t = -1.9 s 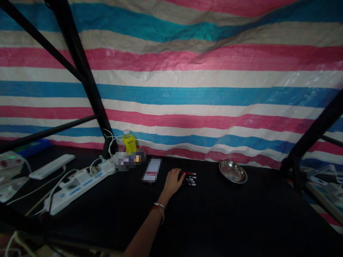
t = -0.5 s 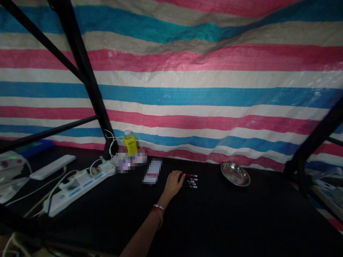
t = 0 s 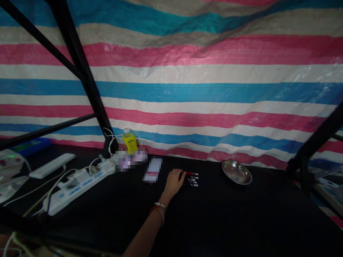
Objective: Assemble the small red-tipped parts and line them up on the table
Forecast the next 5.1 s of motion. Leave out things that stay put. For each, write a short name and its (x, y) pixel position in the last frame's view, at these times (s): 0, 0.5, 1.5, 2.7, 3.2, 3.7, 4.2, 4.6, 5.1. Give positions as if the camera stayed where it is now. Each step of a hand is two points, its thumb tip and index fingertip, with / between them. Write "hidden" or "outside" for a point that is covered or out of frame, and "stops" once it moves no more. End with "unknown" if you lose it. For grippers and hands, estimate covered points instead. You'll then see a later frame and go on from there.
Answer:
left hand: (185, 173)/(185, 173) (183, 172)/(184, 171) (176, 166)/(179, 165) (186, 177)/(187, 173) (187, 178)/(188, 173) (195, 186)/(193, 184) (197, 188)/(196, 180) (209, 189)/(209, 181) (207, 183)/(208, 181)

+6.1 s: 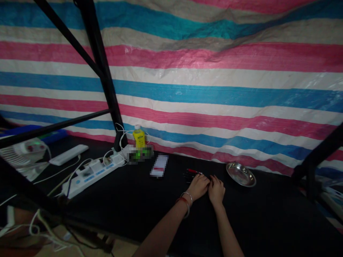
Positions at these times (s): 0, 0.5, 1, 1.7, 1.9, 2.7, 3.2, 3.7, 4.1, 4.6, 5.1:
left hand: (208, 185)/(210, 185) (195, 178)/(196, 170) (187, 168)/(188, 165) (189, 171)/(190, 167) (188, 170)/(189, 167) (186, 167)/(188, 167) (193, 170)/(196, 163) (192, 172)/(197, 170) (189, 174)/(194, 174) (185, 176)/(191, 174) (185, 175)/(191, 172)
right hand: (212, 181)/(210, 176) (210, 180)/(209, 172) (211, 173)/(209, 167) (190, 183)/(196, 182) (190, 183)/(194, 182) (194, 180)/(194, 179) (200, 174)/(199, 173) (199, 176)/(197, 175) (208, 171)/(206, 178) (211, 171)/(209, 179) (213, 172)/(211, 179)

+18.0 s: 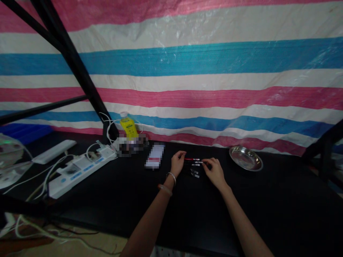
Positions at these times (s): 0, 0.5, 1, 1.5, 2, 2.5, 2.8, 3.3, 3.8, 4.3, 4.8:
left hand: (184, 154)/(187, 153) (190, 160)/(186, 162) (202, 165)/(196, 161) (194, 158)/(189, 147) (197, 164)/(198, 152) (193, 163)/(194, 164) (198, 162)/(195, 165) (200, 164)/(199, 154) (194, 164)/(201, 159) (192, 162)/(197, 159) (188, 163)/(193, 163)
right hand: (204, 163)/(202, 161) (200, 167)/(199, 164) (204, 162)/(204, 161) (201, 165)/(201, 164) (202, 163)/(201, 163) (205, 160)/(206, 168) (206, 159)/(206, 168) (205, 161)/(204, 168) (203, 165)/(203, 170) (202, 164)/(202, 168) (215, 158)/(215, 166)

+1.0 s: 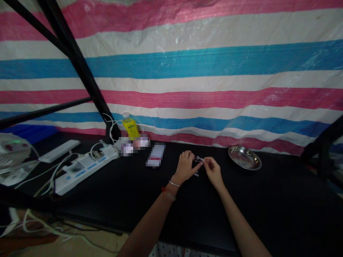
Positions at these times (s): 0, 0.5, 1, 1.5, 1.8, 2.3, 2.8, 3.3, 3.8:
left hand: (201, 164)/(196, 160) (194, 157)/(189, 146) (196, 163)/(198, 151) (192, 162)/(193, 164) (198, 161)/(195, 164) (199, 163)/(198, 153) (194, 163)/(200, 158) (192, 161)/(197, 158) (188, 163)/(193, 163)
right hand: (203, 161)/(203, 160) (200, 164)/(200, 163) (202, 162)/(200, 162) (204, 159)/(206, 167) (205, 158)/(205, 167) (204, 160)/(204, 167) (202, 163)/(202, 169) (201, 163)/(201, 167) (214, 157)/(214, 165)

